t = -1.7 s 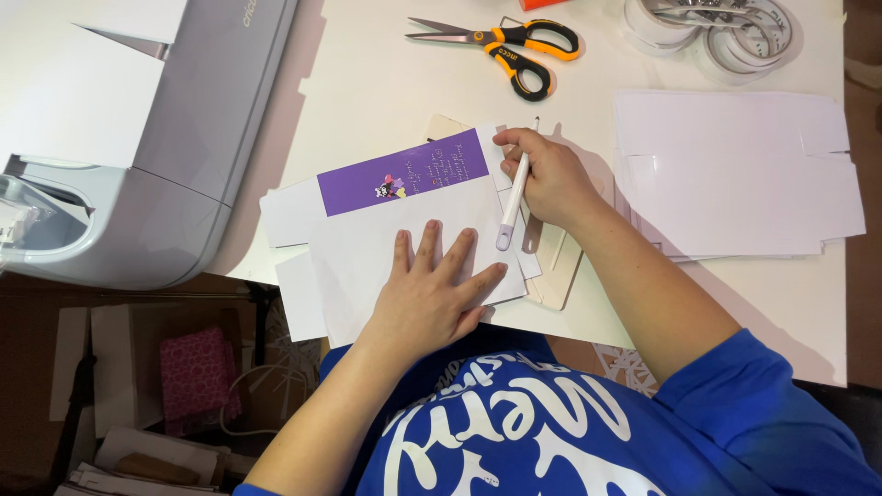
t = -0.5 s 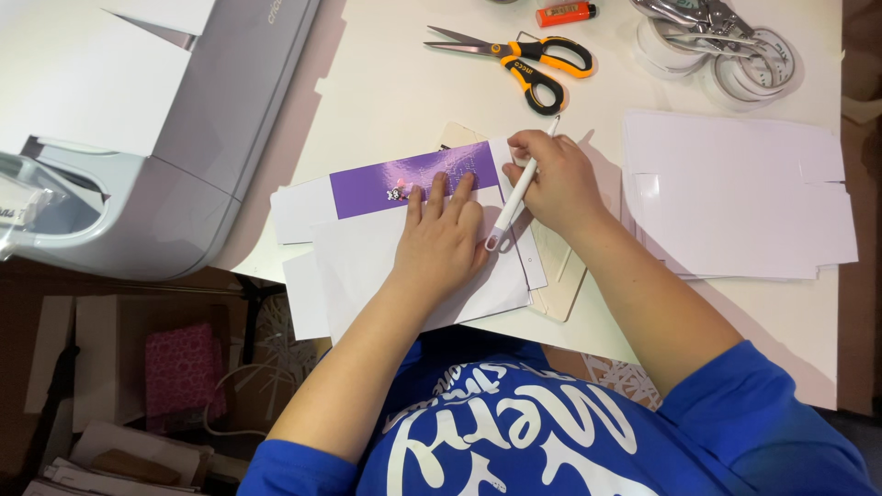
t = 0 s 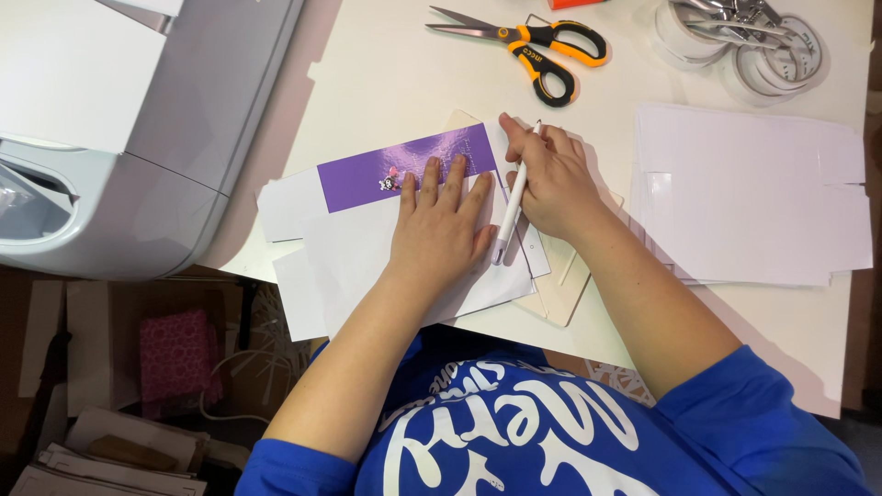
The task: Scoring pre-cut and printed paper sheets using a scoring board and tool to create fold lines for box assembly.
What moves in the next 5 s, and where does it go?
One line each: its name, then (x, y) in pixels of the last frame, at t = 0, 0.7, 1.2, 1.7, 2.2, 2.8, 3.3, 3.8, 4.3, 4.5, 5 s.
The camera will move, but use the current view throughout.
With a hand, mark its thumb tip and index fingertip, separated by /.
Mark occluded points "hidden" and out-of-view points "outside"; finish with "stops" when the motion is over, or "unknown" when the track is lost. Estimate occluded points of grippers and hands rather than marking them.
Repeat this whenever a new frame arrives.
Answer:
white scoring stylus: (517, 196) (513, 201) (505, 199) (502, 205) (502, 206) (549, 236) (572, 244) (569, 255) (568, 255) (570, 234) (504, 175)
left hand: (493, 226)/(486, 175) (487, 237)/(482, 184) (478, 243)/(478, 187) (482, 240)/(478, 187) (491, 246)/(482, 189) (510, 263)/(485, 184) stops
right hand: (510, 173)/(513, 160) (502, 178)/(508, 168) (494, 178)/(505, 162) (492, 183)/(504, 173) (493, 183)/(505, 175) (530, 269)/(528, 167) (545, 281)/(562, 225) (548, 280)/(556, 237) (547, 281)/(557, 239) (543, 267)/(522, 184) (502, 164)/(486, 118)

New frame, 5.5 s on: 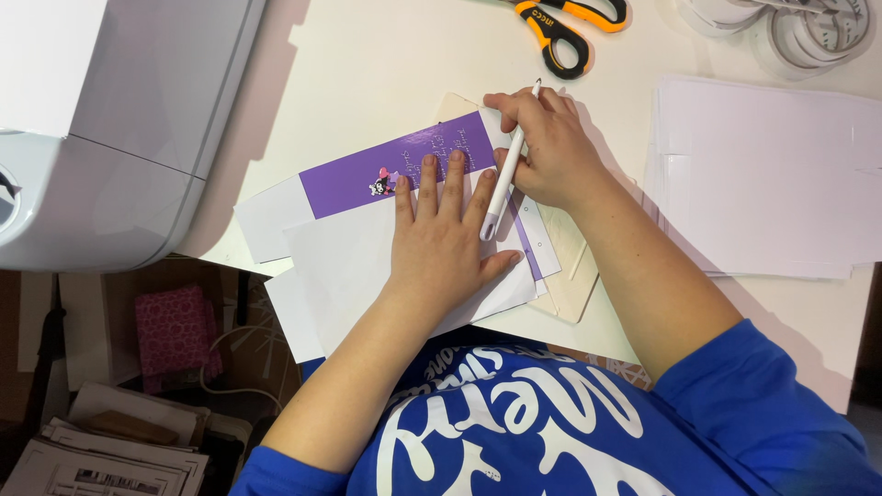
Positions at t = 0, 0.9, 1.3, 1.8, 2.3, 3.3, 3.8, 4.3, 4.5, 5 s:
white scoring stylus: (510, 163) (510, 169) (510, 170) (507, 169) (577, 215) (568, 235) (565, 238) (566, 239) (569, 237) (529, 151)
right hand: (505, 155)/(488, 104) (494, 161)/(487, 115) (493, 160)/(490, 116) (493, 159)/(492, 113) (546, 235)/(567, 200) (544, 266)/(529, 157) (547, 265)/(554, 217) (548, 265)/(556, 219) (552, 262)/(550, 208) (522, 142)/(530, 127)

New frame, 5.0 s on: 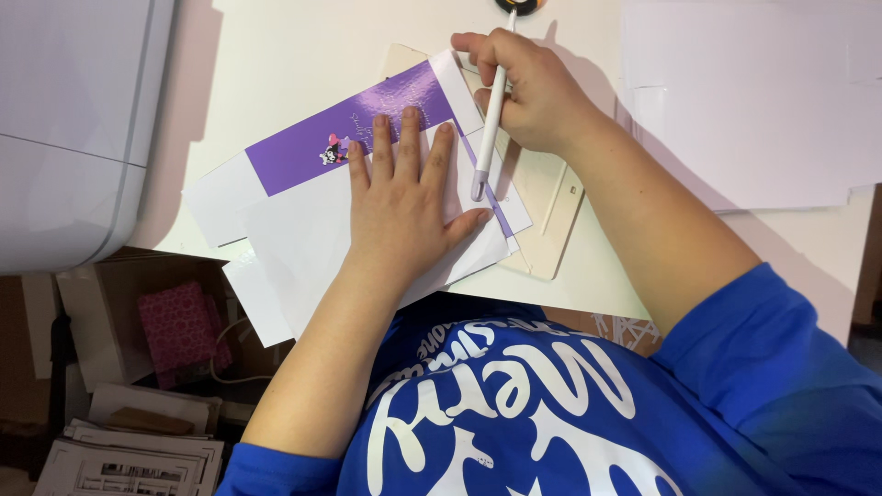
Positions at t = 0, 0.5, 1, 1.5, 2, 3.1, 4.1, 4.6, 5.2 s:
white scoring stylus: (493, 110) (483, 117) (485, 117) (486, 119) (484, 117) (478, 128) (482, 121) (478, 114) (479, 125)
left hand: (485, 210)/(443, 124) (492, 213)/(448, 125) (493, 213)/(450, 126) (510, 266)/(450, 128) (505, 269)/(452, 125) (494, 219)/(449, 133) stops
right hand: (485, 100)/(490, 82) (484, 100)/(452, 47) (480, 98)/(454, 49) (477, 103)/(454, 49) (475, 101)/(450, 44) (466, 99)/(451, 55) (469, 105)/(461, 81) (459, 95)/(445, 60) (466, 105)/(442, 81)

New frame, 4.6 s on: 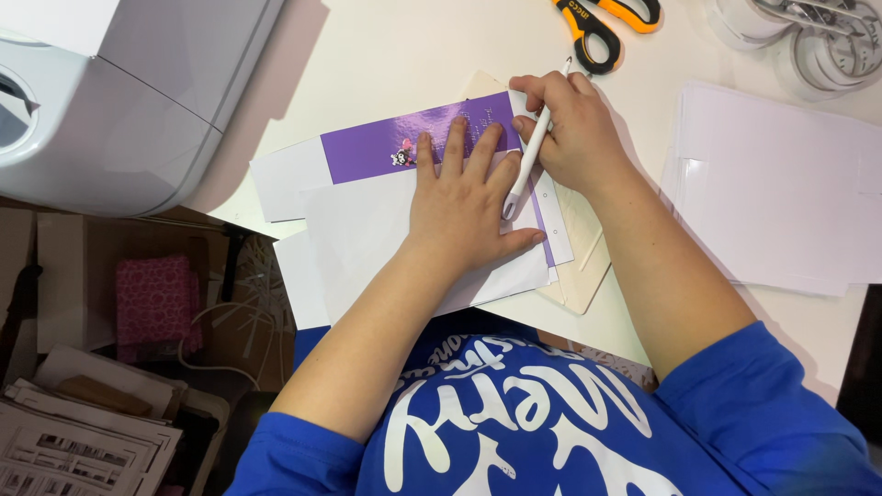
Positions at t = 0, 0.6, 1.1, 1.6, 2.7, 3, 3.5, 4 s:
white scoring stylus: (536, 141) (535, 151) (535, 148) (536, 145) (537, 146) (540, 143) (609, 256) (598, 259)
left hand: (540, 236)/(511, 158) (542, 236)/(509, 145) stops
right hand: (522, 121)/(517, 88) (526, 130)/(512, 105) (524, 129)/(516, 87) (522, 130)/(539, 115) (521, 131)/(538, 116) (528, 126)/(535, 106) (577, 263)/(605, 233) (572, 263)/(597, 238)

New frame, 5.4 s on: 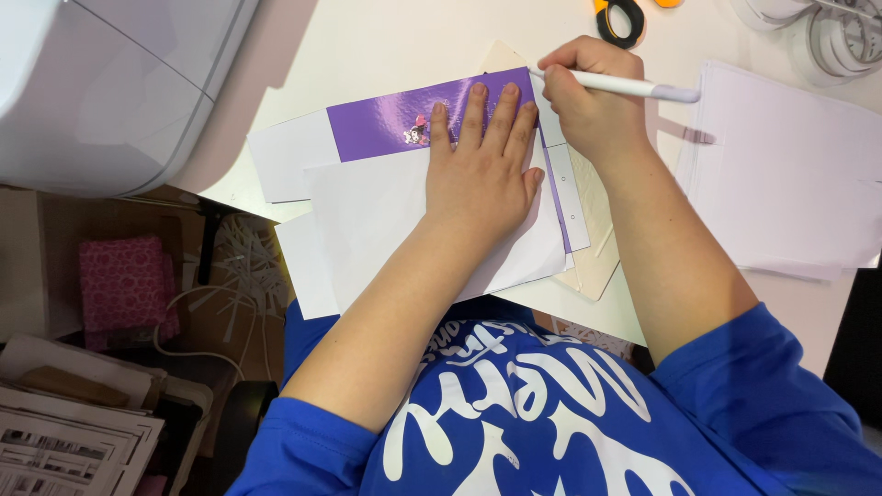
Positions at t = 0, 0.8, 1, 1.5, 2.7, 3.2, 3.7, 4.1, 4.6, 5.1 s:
white scoring stylus: (616, 85) (640, 166) (636, 178) (649, 211) (608, 97) (650, 259) (592, 257) (598, 260) (601, 326) (539, 338)
purple printed box sheet: (423, 185) (423, 185) (423, 185) (423, 185) (423, 185) (423, 185) (423, 185) (432, 183) (521, 164) (499, 152)
plain white paper sheet: (433, 218) (433, 218) (433, 218) (433, 218) (433, 218) (433, 218) (439, 215) (439, 215) (491, 180) (474, 169)
left hand: (539, 170)/(529, 102) (538, 167)/(528, 101) (539, 167)/(528, 101) (539, 167)/(528, 100) (539, 168)/(530, 102) (540, 166)/(527, 105) (534, 199)/(540, 145) (482, 287)/(509, 236) (479, 229)/(502, 208) (465, 204)/(370, 148)
right hand: (557, 74)/(541, 75) (576, 150)/(561, 150) (572, 155)/(560, 156) (583, 191)/(570, 188) (560, 85)/(545, 84) (583, 229)/(586, 239) (547, 225)/(543, 210) (540, 247)/(544, 223) (568, 290)/(560, 270) (510, 298)/(507, 276)

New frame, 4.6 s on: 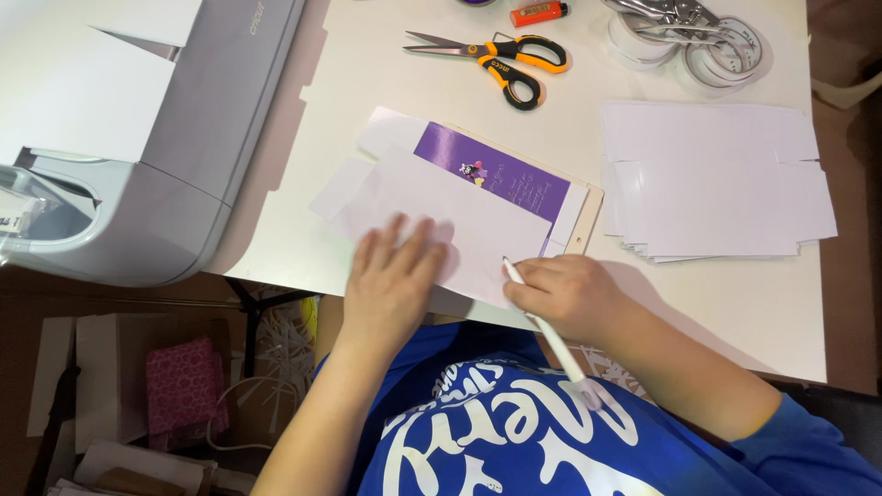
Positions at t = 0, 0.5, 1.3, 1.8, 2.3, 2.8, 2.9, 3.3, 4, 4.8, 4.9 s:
white scoring stylus: (549, 332) (495, 350) (603, 169) (590, 178) (608, 176) (583, 306) (594, 280) (524, 184) (537, 159) (535, 175) (525, 173)
purple printed box sheet: (466, 214) (449, 209) (496, 230) (496, 233) (481, 223) (443, 225) (442, 225) (439, 228) (441, 229) (439, 236) (437, 238)
plain white paper sheet: (441, 230) (428, 225) (473, 218) (476, 218) (461, 208) (439, 196) (438, 196) (433, 197) (402, 203) (391, 212) (389, 212)
left hand: (428, 268)/(443, 248) (412, 250)/(338, 223) (424, 218)/(396, 166) (411, 217)/(398, 203) (523, 255)/(517, 184) (496, 219)/(486, 176) (496, 219)/(483, 176) (498, 221)/(480, 176) (493, 220)/(480, 168) (485, 206)/(471, 159) (481, 208)/(467, 159)
right hand: (510, 305)/(506, 291) (464, 319)/(458, 301) (574, 149)/(598, 135) (582, 158)/(601, 145) (591, 174)/(611, 152) (564, 279)/(575, 277) (573, 258)/(584, 255) (522, 170)/(527, 163) (528, 135)/(545, 136) (527, 159)/(540, 144) (517, 162)/(540, 146)

